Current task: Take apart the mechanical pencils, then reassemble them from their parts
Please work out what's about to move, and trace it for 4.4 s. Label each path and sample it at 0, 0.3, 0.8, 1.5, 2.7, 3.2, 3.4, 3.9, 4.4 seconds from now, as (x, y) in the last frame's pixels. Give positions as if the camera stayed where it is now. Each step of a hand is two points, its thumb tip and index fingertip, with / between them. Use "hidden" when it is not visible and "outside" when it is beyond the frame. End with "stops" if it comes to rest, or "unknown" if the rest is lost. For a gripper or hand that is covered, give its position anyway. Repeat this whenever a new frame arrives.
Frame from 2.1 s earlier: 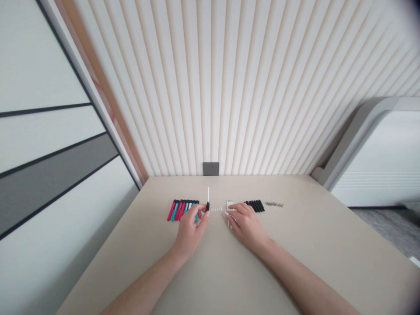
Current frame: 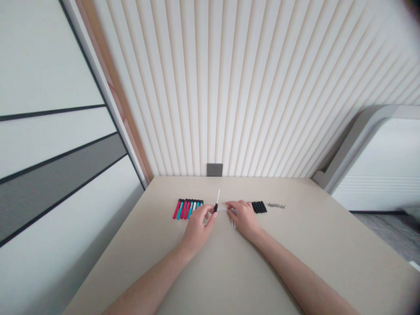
black pencil grip section: (215, 208) (219, 213) (221, 216) (220, 217) (220, 217) (220, 218) (223, 221) stops
thin white lead tube: (218, 197) (226, 204) (246, 200) (250, 208) (239, 214) (239, 215) (238, 214) hidden hidden
left hand: (215, 214)/(216, 211) (218, 218)/(219, 216) (218, 222)/(226, 214) (218, 223)/(225, 212) (218, 223)/(225, 213) (219, 223)/(225, 214) (221, 225)/(226, 212) (224, 226)/(224, 224) (224, 223)/(224, 221)
right hand: (231, 210)/(225, 205) (234, 207)/(231, 203) (256, 197)/(252, 199) (246, 207)/(243, 207) (242, 218)/(241, 222) (241, 218)/(240, 221) (239, 219)/(235, 214) (232, 226)/(229, 226) (233, 223)/(227, 220)

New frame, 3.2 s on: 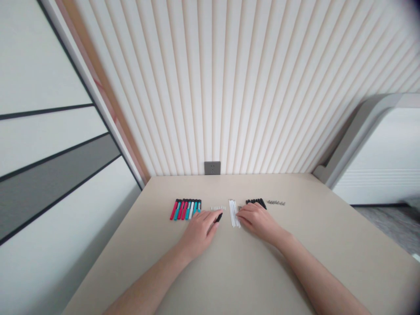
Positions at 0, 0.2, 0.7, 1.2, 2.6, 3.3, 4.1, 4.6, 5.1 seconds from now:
black pencil grip section: (219, 218) (221, 221) (222, 223) (223, 221) (225, 220) (226, 220) (225, 222) stops
left hand: (217, 223)/(223, 213) (219, 225)/(224, 212) (222, 226)/(222, 224) (222, 223)/(222, 221) (224, 224)/(224, 221) (224, 221)/(224, 218) (222, 224)/(221, 226) (220, 223)/(219, 232) (219, 221)/(216, 231)
right hand: (240, 217)/(239, 220) (238, 218)/(233, 213) (231, 226)/(228, 226) (231, 223)/(225, 220) (233, 223)/(225, 221) (233, 224)/(227, 222) (230, 224)/(226, 224) (229, 227)/(226, 229) (228, 227)/(225, 226)

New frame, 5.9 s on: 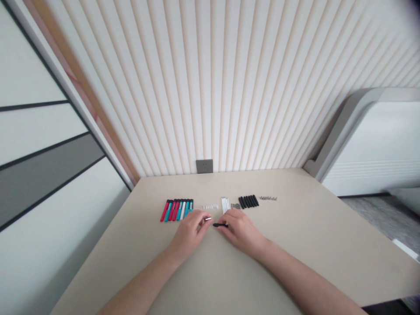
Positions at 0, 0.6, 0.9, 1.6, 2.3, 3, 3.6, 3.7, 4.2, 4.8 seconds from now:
black pencil grip section: (220, 225) (217, 226) (217, 227) (212, 229) (217, 228) (218, 225) (218, 227) (219, 226) (228, 220) (261, 200)
small metal pencil tip: (227, 226) (223, 227) (223, 227) (214, 229) (266, 189) (278, 197) (279, 199) (279, 199) (279, 199) hidden
left hand: (210, 221)/(210, 221) (217, 231)/(213, 232) (217, 232)/(212, 232) (217, 231)/(210, 234) (215, 232)/(214, 230) (214, 228)/(215, 227) (214, 228)/(216, 227) (215, 228)/(217, 227) (218, 228)/(221, 224) (213, 226)/(214, 229)
right hand: (220, 228)/(219, 227) (218, 230)/(211, 225) (217, 231)/(213, 230) (215, 236)/(214, 236) (267, 188)/(265, 190) (281, 198)/(278, 198) (279, 195)/(277, 192) (269, 201)/(264, 198) (237, 226)/(230, 221) (262, 202)/(260, 200)

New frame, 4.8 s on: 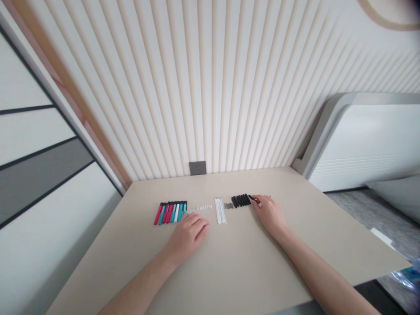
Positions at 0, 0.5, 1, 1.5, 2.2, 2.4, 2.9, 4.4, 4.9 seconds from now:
black pencil grip section: hidden hidden hidden hidden (235, 204) (235, 204) (236, 206) (229, 199) (211, 222)
left hand: (206, 227)/(208, 230) (206, 229)/(209, 232) (208, 231)/(209, 235) (208, 232)/(209, 236) (209, 235)/(210, 239) (209, 235)/(210, 240) (210, 235)/(210, 239) (208, 233)/(212, 233) (207, 228)/(209, 223)
right hand: (254, 202)/(252, 200) (255, 205)/(251, 200) (255, 205)/(250, 199) (233, 202)/(232, 205) (238, 208)/(234, 206) (239, 207)/(236, 206) (238, 209)/(236, 207) (237, 200)/(236, 204) (221, 220)/(219, 222)

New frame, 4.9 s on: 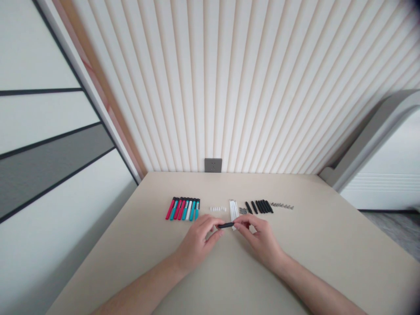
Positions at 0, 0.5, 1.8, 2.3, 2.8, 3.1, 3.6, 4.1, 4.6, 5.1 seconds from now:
black pencil grip section: (226, 225) (224, 226) (222, 227) (221, 224) (220, 221) (219, 220) (218, 218) (213, 212) (216, 216) (215, 215)
left hand: (222, 231)/(224, 225) (222, 231)/(222, 228) (221, 230)/(222, 229) (217, 227)/(219, 225) (216, 225)/(217, 223) (216, 225)/(217, 222) (216, 221)/(216, 220) (211, 215)/(211, 213) (213, 219)/(214, 216) (213, 218)/(213, 216)
right hand: (237, 225)/(234, 225) (236, 229)/(233, 225) (237, 226)/(233, 220) (244, 223)/(240, 220) (243, 223)/(241, 219) (247, 222)/(244, 220) (257, 219)/(255, 224) (257, 211)/(248, 211) (253, 214)/(245, 214) (256, 211)/(247, 211)

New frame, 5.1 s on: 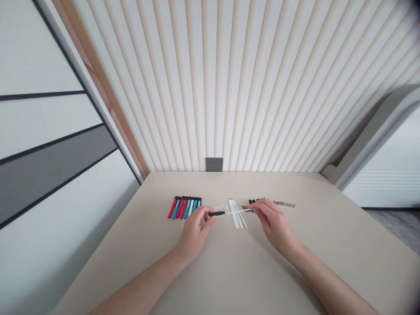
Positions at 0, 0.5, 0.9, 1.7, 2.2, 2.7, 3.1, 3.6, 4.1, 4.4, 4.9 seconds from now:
thin white lead tube: (239, 212) (237, 211) (233, 223) (248, 210) (223, 217) (220, 223) (222, 227) (224, 231) (229, 245) stops
black pencil grip section: (217, 214) (218, 214) (224, 224) (217, 214) (224, 221) (224, 221) (227, 226) (229, 230) (235, 248) (236, 253) (236, 254)
small metal spring: hidden hidden hidden hidden hidden hidden hidden hidden (236, 209) (232, 214) (231, 217)
left hand: (214, 216)/(215, 214) (215, 217)/(216, 214) (221, 226)/(222, 224) (215, 217)/(215, 215) (222, 223)/(223, 220) (222, 222)/(222, 221) (225, 226)/(225, 226) (228, 231)/(227, 232) (235, 249)/(233, 248) (237, 253)/(235, 253) (237, 255)/(236, 253)
right hand: (257, 209)/(248, 209) (255, 210)/(247, 211) (239, 226)/(233, 223) (256, 212)/(251, 213) (235, 227)/(232, 222) (248, 209)/(243, 208) (244, 209)/(240, 206) (246, 208)/(241, 211) (239, 209)/(234, 208) (236, 213)/(232, 214) (233, 217)/(230, 216)

